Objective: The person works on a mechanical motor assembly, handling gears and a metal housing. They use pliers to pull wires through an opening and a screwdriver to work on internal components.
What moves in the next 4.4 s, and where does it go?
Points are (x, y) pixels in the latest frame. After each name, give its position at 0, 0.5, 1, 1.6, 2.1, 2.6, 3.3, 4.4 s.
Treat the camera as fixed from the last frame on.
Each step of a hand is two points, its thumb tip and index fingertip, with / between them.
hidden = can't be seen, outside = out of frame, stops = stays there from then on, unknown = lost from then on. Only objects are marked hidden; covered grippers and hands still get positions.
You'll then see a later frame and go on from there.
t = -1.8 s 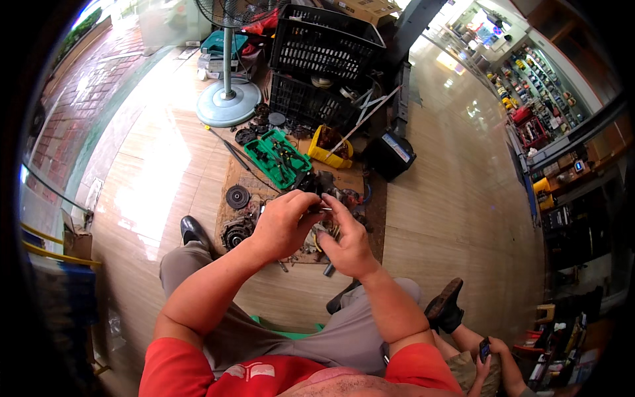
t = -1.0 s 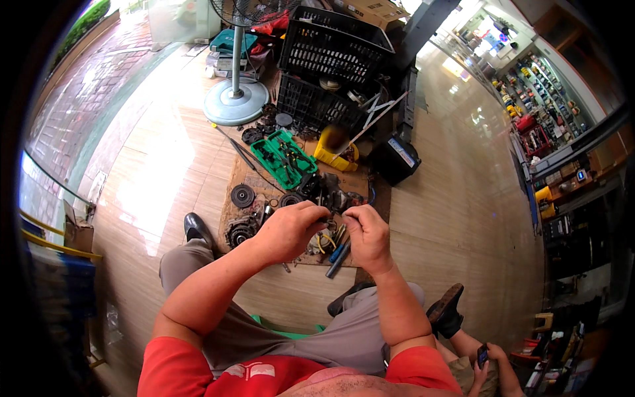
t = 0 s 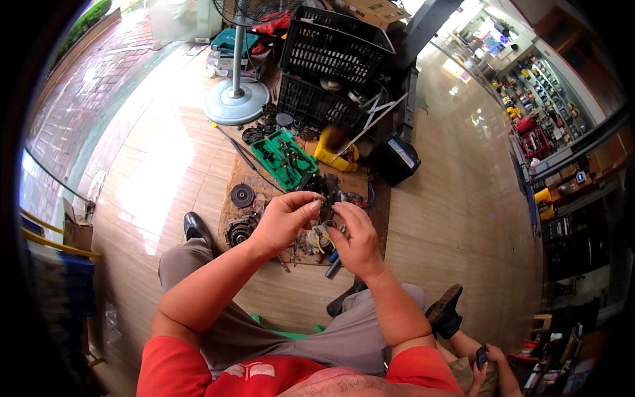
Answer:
small dark motor brush holder: (323, 205) (330, 217) (329, 216) (321, 205) (300, 181) (263, 153) (258, 138) (253, 136)
left hand: (317, 204)/(323, 200) (329, 222)/(335, 214) (329, 223)/(333, 214) (317, 205)/(324, 198) (290, 180)/(300, 173) (255, 153)/(265, 144) (246, 142)/(256, 136) (246, 138)/(254, 133)
right hand: (332, 230)/(337, 208) (325, 233)/(330, 214) (330, 229)/(330, 222) (328, 231)/(328, 227) (328, 231)/(329, 227) (346, 223)/(348, 221) (377, 225)/(378, 222) (389, 242)/(392, 238)

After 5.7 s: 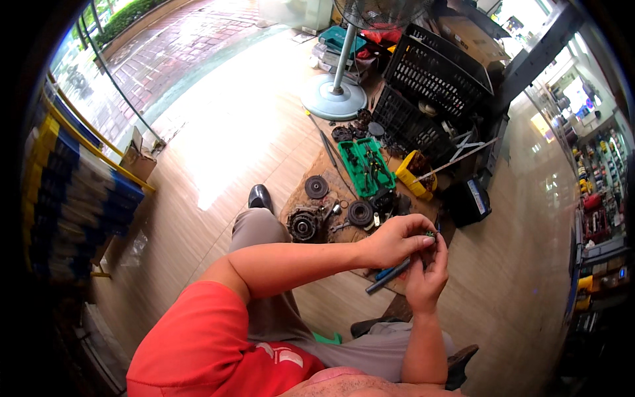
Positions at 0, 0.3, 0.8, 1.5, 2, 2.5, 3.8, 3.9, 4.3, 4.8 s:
small dark motor brush holder: (430, 235) (425, 233) (415, 229) (401, 224) (400, 238) (403, 248) (404, 248) (405, 249) (408, 242) (404, 215)
left hand: (429, 240)/(434, 234) (425, 238)/(428, 229) (418, 237)/(415, 222) (397, 236)/(397, 223) (394, 253)/(398, 239) (396, 262)/(399, 248) (395, 260)/(394, 250) (393, 261)/(396, 252) (406, 246)/(410, 245) (399, 207)/(409, 218)
right hand: (415, 252)/(434, 233) (414, 247)/(429, 230) (413, 248)/(420, 237) (428, 255)/(428, 252) (415, 258)/(423, 245) (406, 263)/(412, 244) (414, 262)/(415, 258) (417, 261)/(417, 257) (420, 258)/(419, 255) (412, 262)/(412, 256)

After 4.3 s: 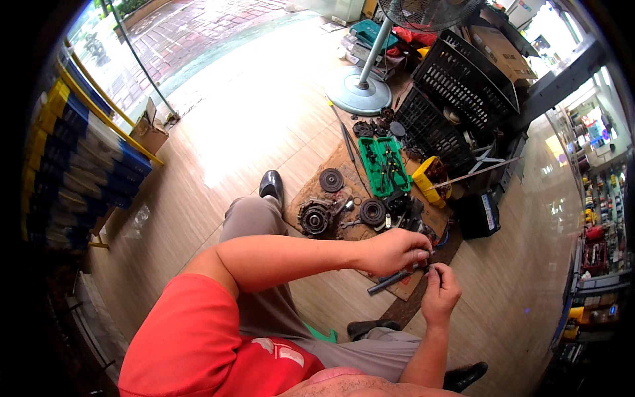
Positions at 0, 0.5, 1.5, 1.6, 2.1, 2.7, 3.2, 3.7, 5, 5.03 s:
small dark motor brush holder: (427, 253) (428, 226) (431, 251) (430, 250) (428, 243) (420, 190) (394, 145) (372, 126) (429, 249) (430, 250)
left hand: (424, 257)/(427, 256) (424, 218)/(432, 229) (429, 248)/(432, 254) (428, 248)/(433, 253) (427, 241)/(429, 247) (416, 184)/(423, 193) (388, 137)/(398, 141) (366, 118)/(378, 121) (428, 254)/(431, 250) (428, 255)/(432, 251)
right hand: (434, 270)/(433, 267) (426, 273)/(427, 267) (419, 272)/(418, 265) (419, 271)/(418, 267) (417, 271)/(416, 269) (422, 273)/(422, 270) (446, 270)/(446, 268) (460, 279)/(460, 277) (427, 272)/(443, 247) (426, 272)/(440, 247)

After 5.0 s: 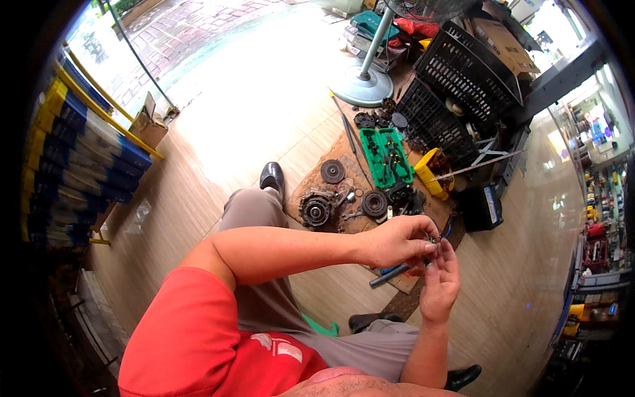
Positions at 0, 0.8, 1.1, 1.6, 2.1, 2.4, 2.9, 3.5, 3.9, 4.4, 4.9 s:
small dark motor brush holder: (433, 242) (432, 255) (427, 250) (425, 258) (426, 263) (425, 266) (425, 268) (424, 261) (423, 263) (428, 233) (421, 258)
left hand: (431, 247)/(435, 243) (430, 265)/(434, 254) (423, 263)/(429, 247) (417, 268)/(426, 252) (416, 272)/(426, 258) (415, 274)/(427, 262) (415, 280)/(427, 268) (415, 268)/(422, 255) (412, 269)/(419, 259) (413, 237)/(424, 228) (411, 257)/(419, 248)
right hand: (429, 265)/(443, 239) (425, 263)/(429, 251) (422, 266)/(423, 258) (427, 266)/(424, 253) (426, 269)/(426, 247) (427, 267)/(432, 243) (425, 273)/(432, 244) (427, 265)/(426, 257) (422, 266)/(420, 262) (425, 265)/(423, 266) (413, 266)/(413, 257)

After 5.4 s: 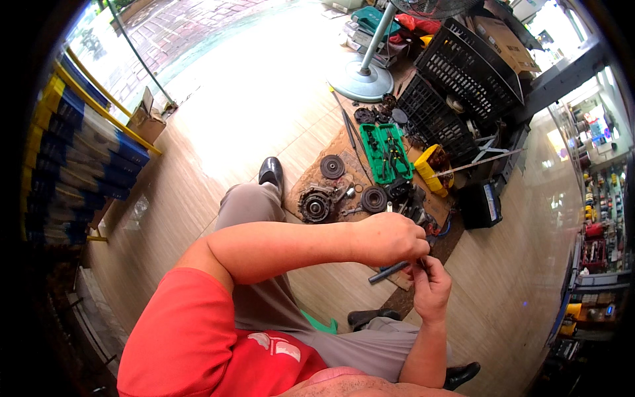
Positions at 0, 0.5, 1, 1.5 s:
small dark motor brush holder: (422, 259) (423, 258) (435, 223) (429, 245)
left hand: (409, 259)/(413, 252) (414, 265)/(417, 256) (433, 221)/(436, 230) (433, 238)/(432, 248)

